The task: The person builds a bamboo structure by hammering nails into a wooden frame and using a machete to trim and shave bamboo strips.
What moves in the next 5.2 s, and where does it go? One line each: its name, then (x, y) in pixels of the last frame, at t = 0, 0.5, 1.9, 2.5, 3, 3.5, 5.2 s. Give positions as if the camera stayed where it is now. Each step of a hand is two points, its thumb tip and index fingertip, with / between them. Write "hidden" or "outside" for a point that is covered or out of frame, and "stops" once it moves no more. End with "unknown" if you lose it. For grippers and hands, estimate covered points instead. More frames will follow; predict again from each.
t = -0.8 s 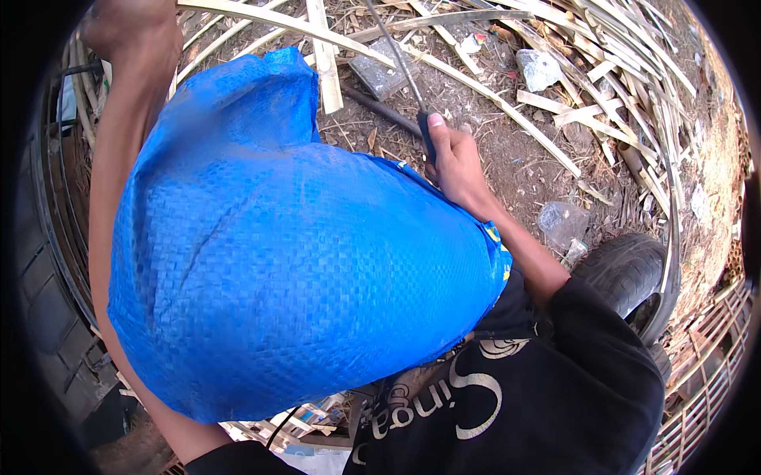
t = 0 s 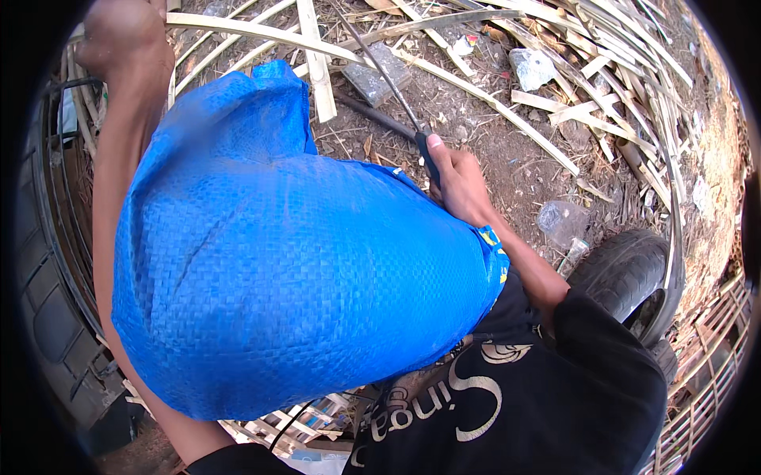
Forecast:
machete with black handle: (402, 102) (398, 96) (364, 64) (368, 61) (361, 68) (381, 57) (406, 39)
long pale bamboo strip: (244, 27) (236, 25) (240, 39) (244, 33) (234, 37) (270, 21) hidden
left hand: (111, 13)/outside (115, 6)/outside (103, 32)/(106, 32) (109, 15)/(112, 22) (100, 26)/(107, 21) outside unknown
right hand: (430, 136)/(431, 182) (424, 128)/(425, 175) (385, 78)/(396, 124) (388, 77)/(403, 123) (377, 84)/(395, 127) (398, 71)/(408, 117) (426, 58)/(423, 109)

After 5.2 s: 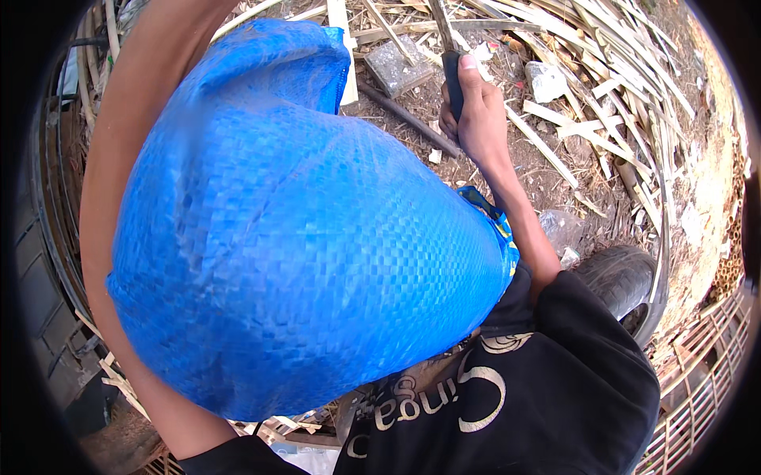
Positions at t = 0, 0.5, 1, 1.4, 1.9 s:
machete with black handle: (446, 38) (426, 43) (419, 62) (411, 62) (368, 64)
long pale bamboo strip: hidden hidden (354, 9) (312, 9) (203, 30)
right hand: (463, 59)/(449, 107) (445, 67)/(434, 117) (430, 94)/(418, 135) (418, 97)/(412, 127) (389, 98)/(396, 123)

